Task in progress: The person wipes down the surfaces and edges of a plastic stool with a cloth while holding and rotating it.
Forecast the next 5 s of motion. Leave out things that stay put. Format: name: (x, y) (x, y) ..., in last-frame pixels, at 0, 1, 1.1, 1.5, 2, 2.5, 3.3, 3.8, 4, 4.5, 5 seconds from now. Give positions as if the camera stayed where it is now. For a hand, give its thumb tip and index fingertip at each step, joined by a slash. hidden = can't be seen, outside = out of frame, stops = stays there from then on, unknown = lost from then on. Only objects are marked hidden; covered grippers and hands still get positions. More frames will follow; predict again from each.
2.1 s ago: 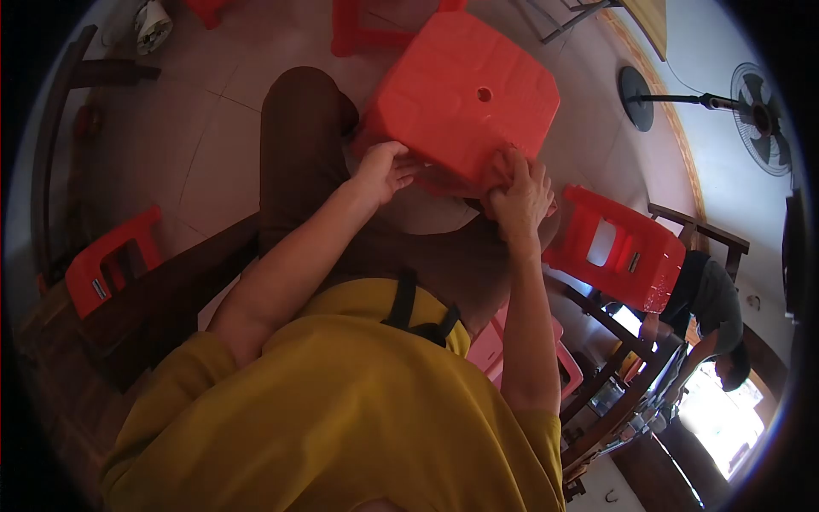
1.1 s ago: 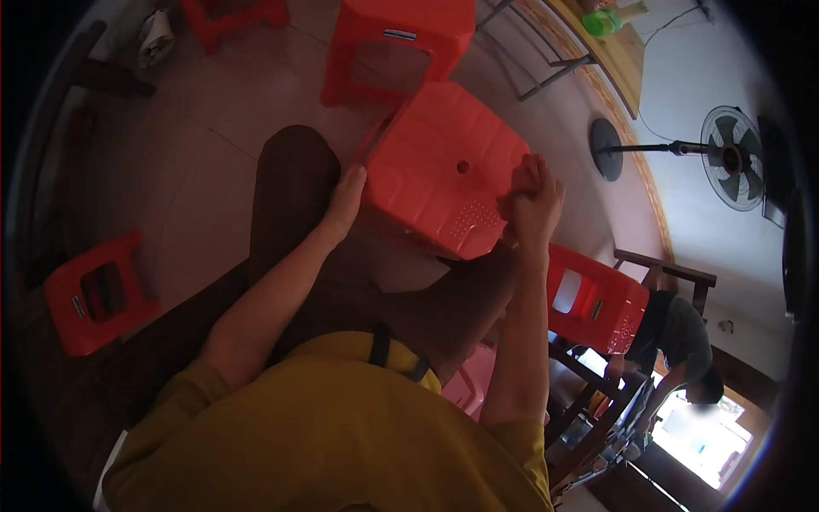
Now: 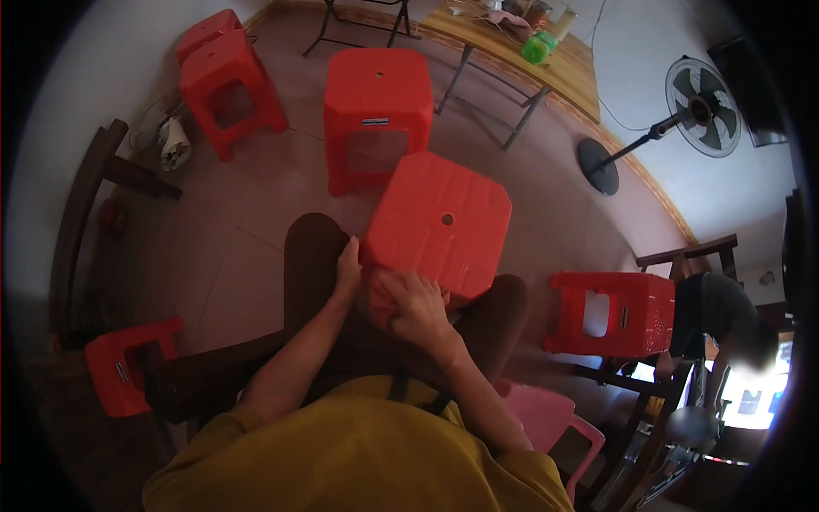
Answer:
reddish-pink cloth: (388, 297) (426, 286) (426, 284) (432, 276) (432, 277) (431, 278) (441, 267) (414, 307) (407, 303) (463, 250) (448, 283)
left hand: (355, 236)/(369, 238) (364, 246)/(363, 243) (363, 244)/(366, 242) (371, 252)/(369, 246) (366, 250)/(361, 239) (361, 243)/(367, 242) (374, 258)/(373, 249) stops
right hand: (398, 312)/(382, 276) (428, 296)/(425, 262) (431, 290)/(426, 259) (437, 286)/(432, 252) (434, 284)/(431, 254) (432, 284)/(431, 254) (440, 279)/(442, 241) (425, 315)/(412, 281) (412, 318)/(407, 281) (461, 264)/(473, 225) (453, 299)/(447, 265)

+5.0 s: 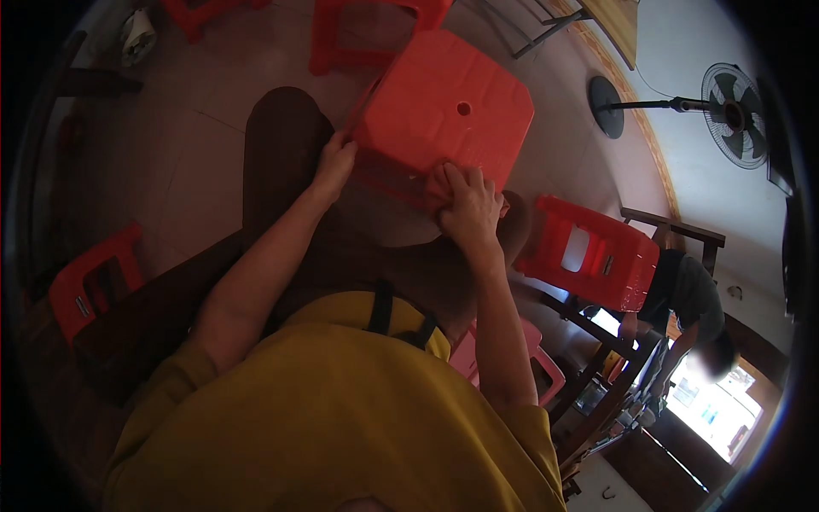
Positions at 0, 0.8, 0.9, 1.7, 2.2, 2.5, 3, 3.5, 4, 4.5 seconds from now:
reddish-pink cloth: (447, 188) (505, 153) (506, 154) (485, 156) stops
left hand: (355, 141)/(355, 133) (368, 130)/(357, 124) (372, 133)/(352, 120) (380, 136)/(362, 118) (362, 128)/(359, 122) (378, 136)/(363, 122) (371, 134)/(364, 122) (368, 143)/(357, 127) (78, 347)/outside outside/(411, 354)
right hand: (449, 208)/(449, 167) (502, 166)/(525, 125) (498, 163)/(525, 125) (481, 170)/(504, 132) (480, 170)/(504, 132) (478, 169)/(500, 133) (474, 176)/(495, 138) (474, 176)/(495, 138) (473, 173)/(498, 138) (471, 181)/(497, 145)

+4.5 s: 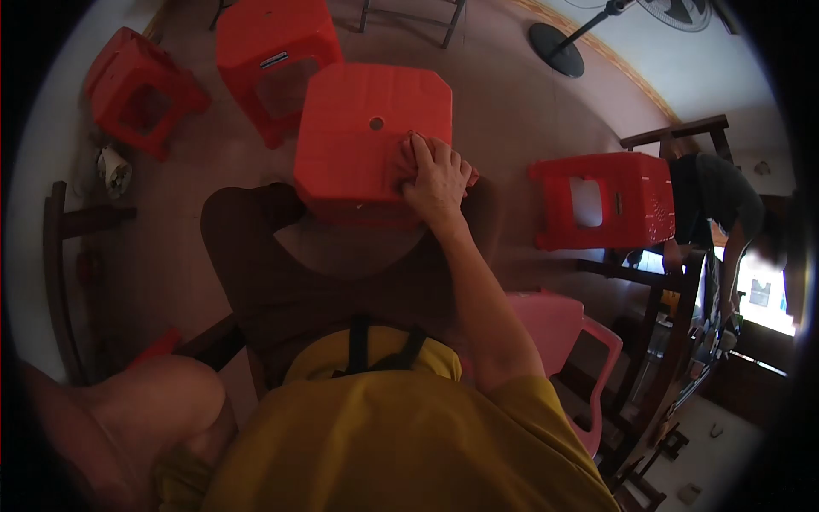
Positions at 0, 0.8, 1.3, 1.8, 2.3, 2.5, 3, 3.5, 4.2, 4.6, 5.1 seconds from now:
reddish-pink cloth: (411, 160) (418, 169) (416, 162) (414, 162) (417, 161) (416, 160) (417, 161) (319, 179) (339, 112) (417, 96) (381, 156)
right hand: (413, 185)/(418, 140) (402, 180)/(414, 137) (413, 179)/(418, 135) (408, 183)/(418, 135) (408, 180)/(417, 136) (411, 179)/(416, 134) (409, 180)/(416, 135) (327, 195)/(312, 159) (336, 127)/(333, 92) (409, 109)/(416, 73) (381, 176)/(385, 131)

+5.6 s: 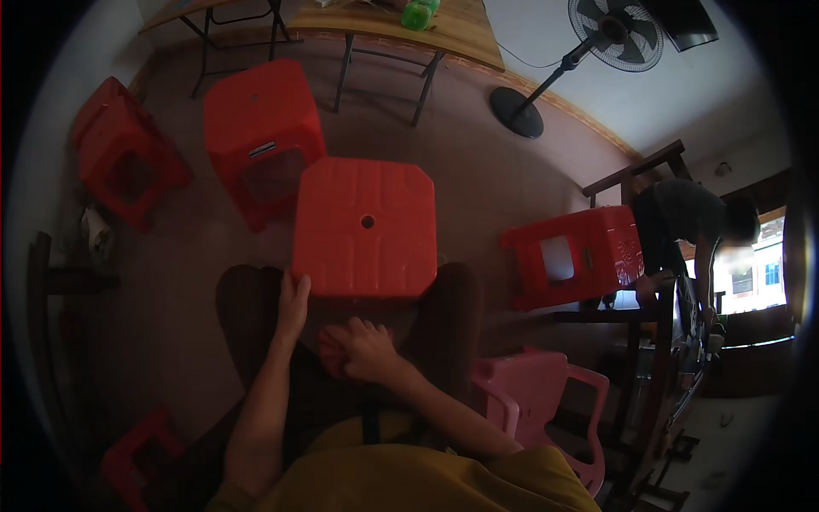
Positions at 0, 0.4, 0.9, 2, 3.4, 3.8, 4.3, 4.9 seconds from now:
reddish-pink cloth: (335, 348) (361, 267) (344, 274) (334, 262) (420, 247) (423, 249) (423, 249) (421, 257)
right hand: (349, 357)/(328, 329) (369, 291)/(357, 240) (344, 293)/(334, 248) (339, 273)/(319, 237) (422, 256)/(427, 219) (420, 261)/(425, 220) (420, 262)/(426, 220) (419, 266)/(420, 235)

